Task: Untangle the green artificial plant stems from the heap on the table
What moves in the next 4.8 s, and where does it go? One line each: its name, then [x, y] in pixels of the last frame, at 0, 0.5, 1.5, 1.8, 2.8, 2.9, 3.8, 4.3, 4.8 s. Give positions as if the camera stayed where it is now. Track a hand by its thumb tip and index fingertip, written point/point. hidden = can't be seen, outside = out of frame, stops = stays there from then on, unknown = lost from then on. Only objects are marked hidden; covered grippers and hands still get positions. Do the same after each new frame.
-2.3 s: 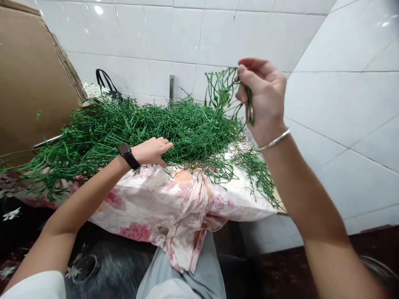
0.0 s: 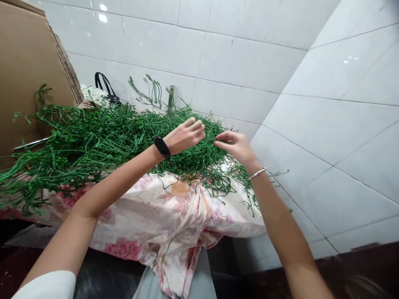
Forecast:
small green stem piece: hidden [211, 146] [213, 153] [210, 152] [207, 158] [207, 158] [207, 159] [203, 160] [201, 161]
left hand: [199, 136]/[205, 137] [206, 148]/[210, 142] [204, 157]/[210, 152] [203, 156]/[205, 153] [205, 162]/[206, 157] [206, 162]/[206, 157] [203, 162]/[205, 160] [200, 161]/[202, 159] [201, 160]/[199, 158]
right hand: [215, 142]/[217, 138] [215, 148]/[212, 143] [218, 155]/[218, 150] [218, 155]/[216, 151] [211, 160]/[208, 156] [210, 160]/[209, 158] [208, 163]/[208, 163] [208, 160]/[204, 158] [203, 166]/[201, 159]

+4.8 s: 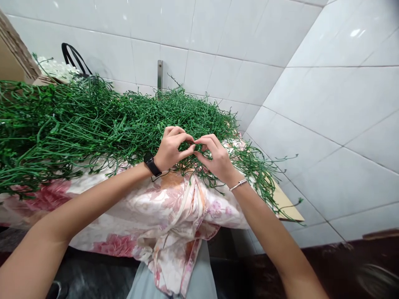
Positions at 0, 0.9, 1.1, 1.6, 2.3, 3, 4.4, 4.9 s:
right hand: [197, 152]/[195, 144] [203, 144]/[204, 142] [202, 144]/[200, 144] [202, 143]/[202, 151] [198, 147]/[197, 146] [198, 148]/[198, 145] [200, 148]/[202, 154] [204, 145]/[204, 146]

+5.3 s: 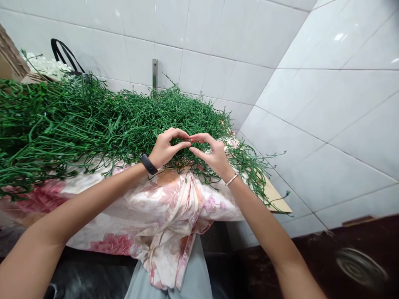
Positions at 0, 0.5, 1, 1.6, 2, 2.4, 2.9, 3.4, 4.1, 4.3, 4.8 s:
left hand: [192, 144]/[190, 140] [193, 145]/[191, 140] [191, 141]/[191, 141] [193, 144]/[192, 144] [193, 147]/[192, 149] [192, 145]/[190, 146] [191, 144]/[189, 146] stops
right hand: [193, 149]/[192, 139] [198, 145]/[195, 140] [199, 142]/[195, 139] [197, 146]/[194, 143] [193, 150]/[192, 147] [193, 147]/[192, 147] [192, 145]/[193, 150] [191, 148]/[192, 150] [193, 148]/[192, 149] [194, 146]/[192, 150] [189, 151]/[191, 145]

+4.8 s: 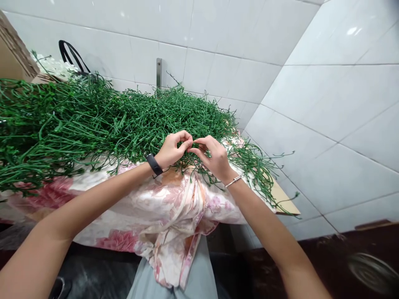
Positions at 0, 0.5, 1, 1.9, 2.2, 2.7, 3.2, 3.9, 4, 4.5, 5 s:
small green stem piece: [193, 144] [193, 141] [194, 138] [195, 135] [193, 138] [197, 145] [194, 143] [192, 145] [193, 145] [198, 145] [197, 140]
right hand: [194, 150]/[195, 145] [200, 144]/[197, 147] [208, 140]/[209, 133] [214, 135]/[210, 131] [194, 149]/[195, 144] [198, 147]/[200, 148] [198, 146]/[199, 146] [196, 150]/[191, 145] [197, 150]/[192, 145] [201, 141]/[200, 150] [206, 140]/[203, 143]

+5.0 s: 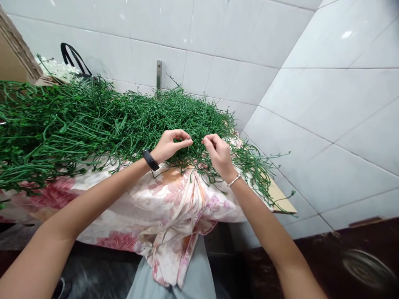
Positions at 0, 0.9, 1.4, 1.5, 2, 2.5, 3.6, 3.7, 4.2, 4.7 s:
right hand: [205, 141]/[202, 144] [200, 146]/[201, 144] [198, 147]/[195, 142] [199, 146]/[196, 143] [200, 144]/[198, 150] [196, 149]/[196, 141] [198, 146]/[196, 152] [198, 145]/[197, 154] [201, 145]/[202, 154] [196, 147]/[197, 145]

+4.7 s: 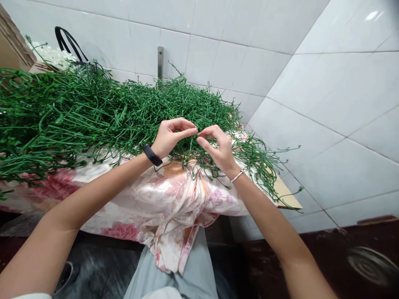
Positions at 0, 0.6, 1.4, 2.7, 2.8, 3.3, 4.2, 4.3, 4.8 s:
left hand: [198, 131]/[194, 130] [202, 142]/[197, 135] [199, 139]/[197, 139] [193, 129]/[189, 129] [194, 127]/[188, 127] [198, 136]/[195, 134] [198, 135]/[196, 137] stops
right hand: [200, 140]/[200, 138] [204, 139]/[203, 139] [204, 139]/[200, 138] [210, 131]/[208, 133] [207, 134]/[206, 133] [199, 140]/[201, 136] [204, 141]/[199, 135] [204, 142]/[198, 136] [201, 141]/[198, 138]

